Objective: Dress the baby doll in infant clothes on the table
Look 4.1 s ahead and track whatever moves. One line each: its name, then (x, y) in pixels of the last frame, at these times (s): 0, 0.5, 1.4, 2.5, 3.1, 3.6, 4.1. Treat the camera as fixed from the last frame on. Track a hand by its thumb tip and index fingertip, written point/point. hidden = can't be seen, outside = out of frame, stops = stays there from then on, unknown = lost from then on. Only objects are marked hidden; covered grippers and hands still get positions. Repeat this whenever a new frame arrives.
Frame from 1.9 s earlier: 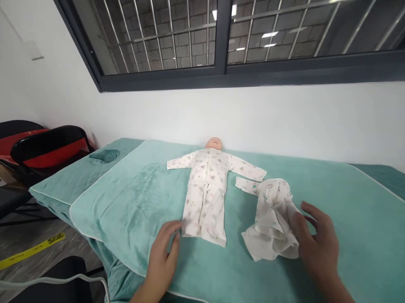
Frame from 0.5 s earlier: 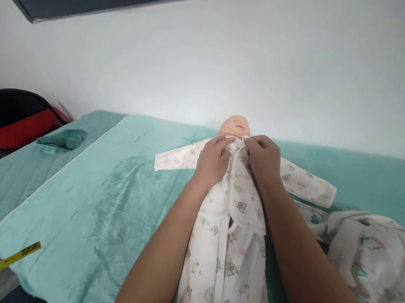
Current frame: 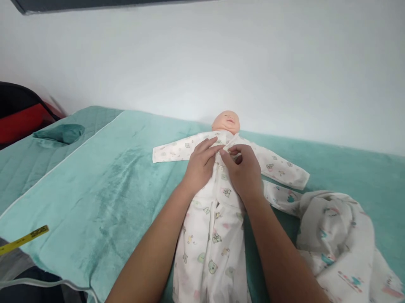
white patterned baby shirt: (219, 170) (221, 167) (222, 168) (221, 168) (221, 168) (226, 165) (223, 165)
white garment with teal prints: (339, 244) (339, 244) (339, 244) (339, 244) (339, 244) (339, 244) (369, 262)
left hand: (213, 154)/(225, 147) (212, 154)/(226, 147) (214, 154)/(227, 145) (221, 166)/(224, 166) (221, 165)/(224, 168) (228, 170)/(224, 157) (211, 162)/(219, 146)
right hand: (224, 153)/(230, 154) (228, 152)/(229, 156) (234, 150)/(233, 153) (231, 175)/(239, 179) (231, 166)/(231, 170) (255, 155)/(258, 155) (276, 203)/(278, 194)

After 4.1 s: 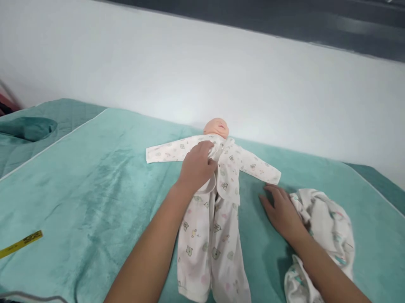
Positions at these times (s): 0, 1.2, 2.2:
white patterned baby shirt: (219, 164) (222, 161) (236, 164)
white garment with teal prints: (324, 234) (336, 225) (336, 225)
left hand: (210, 161)/(216, 147) (160, 147)/(155, 139) (169, 148)/(173, 138)

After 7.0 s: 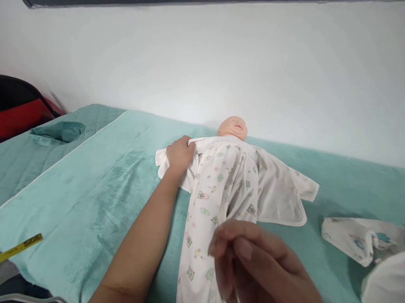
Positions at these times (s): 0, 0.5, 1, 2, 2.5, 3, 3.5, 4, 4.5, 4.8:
baby doll: (227, 170) (227, 170) (227, 170) (231, 170) (236, 172) (229, 171) (229, 171) (230, 169) (220, 170) (219, 167)
white patterned baby shirt: (263, 178) (263, 179) (262, 179) (189, 167) (188, 170) (257, 176) (270, 180) (272, 183) (274, 190) (280, 187)
left hand: (190, 143)/(191, 142) (190, 144)/(191, 143) (190, 144)/(192, 142) (184, 141)/(188, 143) (190, 147)/(194, 138) (182, 149)/(186, 146) (181, 151)/(186, 146) (228, 150)/(239, 145) (258, 166)/(258, 161) (255, 159)/(259, 154)

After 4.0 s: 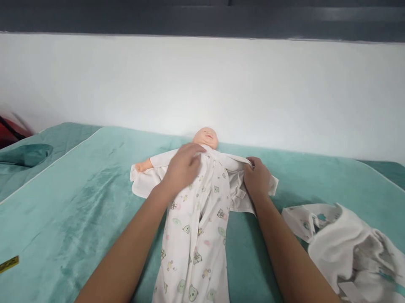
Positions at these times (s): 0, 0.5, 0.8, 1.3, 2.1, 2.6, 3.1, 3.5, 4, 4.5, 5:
baby doll: (202, 175) (197, 177) (194, 175) (187, 173) (193, 179) stops
white patterned baby shirt: (237, 183) (241, 190) (246, 187) (238, 186) (221, 200) stops
white patterned baby pants: (197, 229) (197, 229) (197, 229) (197, 229) (197, 229) (197, 229) (197, 229) (197, 229) (197, 229) (190, 240) (190, 241)
left hand: (194, 158)/(204, 153) (227, 169)/(228, 164) (223, 163)/(227, 158) (213, 155)/(218, 151) (182, 167)/(177, 159) (184, 168)/(177, 167) (184, 167)/(177, 172) (184, 167)/(176, 174) (185, 167)/(178, 174) (184, 167)/(178, 173) (182, 166)/(171, 180)
right hand: (248, 165)/(246, 160) (246, 165)/(245, 159) (251, 165)/(248, 158) (260, 164)/(263, 158) (210, 173)/(211, 164) (208, 176)/(214, 171) (208, 176)/(215, 173) (209, 175)/(220, 178) (208, 174)/(223, 181) (208, 174)/(216, 181) (214, 185)/(216, 188)

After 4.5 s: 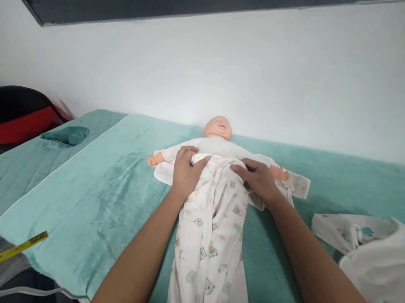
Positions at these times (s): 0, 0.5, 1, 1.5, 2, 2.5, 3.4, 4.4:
white patterned baby pants: (210, 229) (210, 229) (209, 231) (210, 227) (211, 229) (213, 225) (211, 232) (210, 239)
left hand: (207, 157)/(200, 163) (205, 156)/(193, 168) (203, 153)/(190, 167) (199, 147)/(190, 161) (198, 172)/(191, 173) (195, 209)/(187, 194) (185, 253)/(181, 226) outside/(189, 265)
right hand: (232, 167)/(239, 175) (239, 178)/(239, 182) (233, 193)/(231, 186) (232, 178)/(239, 179) (233, 180)/(243, 184) (227, 206)/(234, 193) (215, 264)/(222, 237) outside/(225, 298)

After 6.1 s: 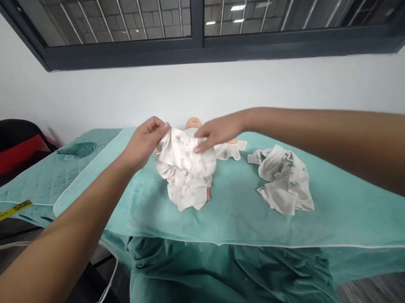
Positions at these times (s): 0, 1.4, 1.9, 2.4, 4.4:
baby doll: (194, 133) (194, 133) (194, 133) (194, 133) (141, 139)
white patterned baby pants: (187, 167) (169, 188) stops

